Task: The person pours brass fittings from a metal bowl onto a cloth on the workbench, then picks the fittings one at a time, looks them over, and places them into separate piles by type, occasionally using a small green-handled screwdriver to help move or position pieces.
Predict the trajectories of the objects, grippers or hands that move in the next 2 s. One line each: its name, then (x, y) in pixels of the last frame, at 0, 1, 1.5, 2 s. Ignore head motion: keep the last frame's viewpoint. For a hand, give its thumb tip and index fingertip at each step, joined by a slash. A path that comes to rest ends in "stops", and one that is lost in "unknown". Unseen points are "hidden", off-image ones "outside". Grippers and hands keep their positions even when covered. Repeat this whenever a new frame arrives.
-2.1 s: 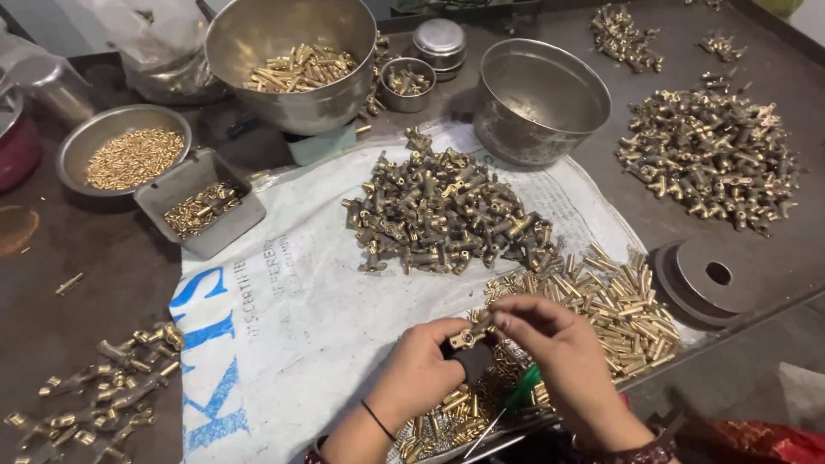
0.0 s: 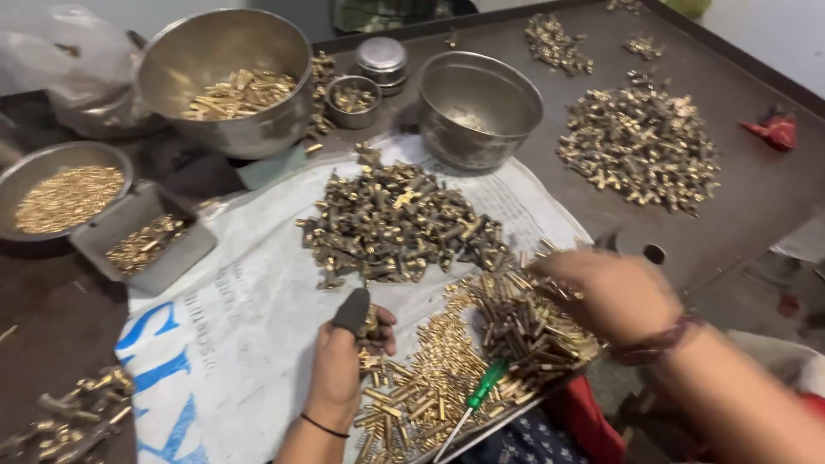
brass fitting: (370, 325) (397, 339) (391, 344) (385, 350)
left hand: (359, 300)/(389, 319) (389, 311)/(413, 331) (407, 323)/(418, 333) (378, 308)/(401, 341)
right hand: (563, 260)/(553, 244) (433, 330)/(433, 318) (438, 319)/(439, 302) (439, 330)/(433, 320)

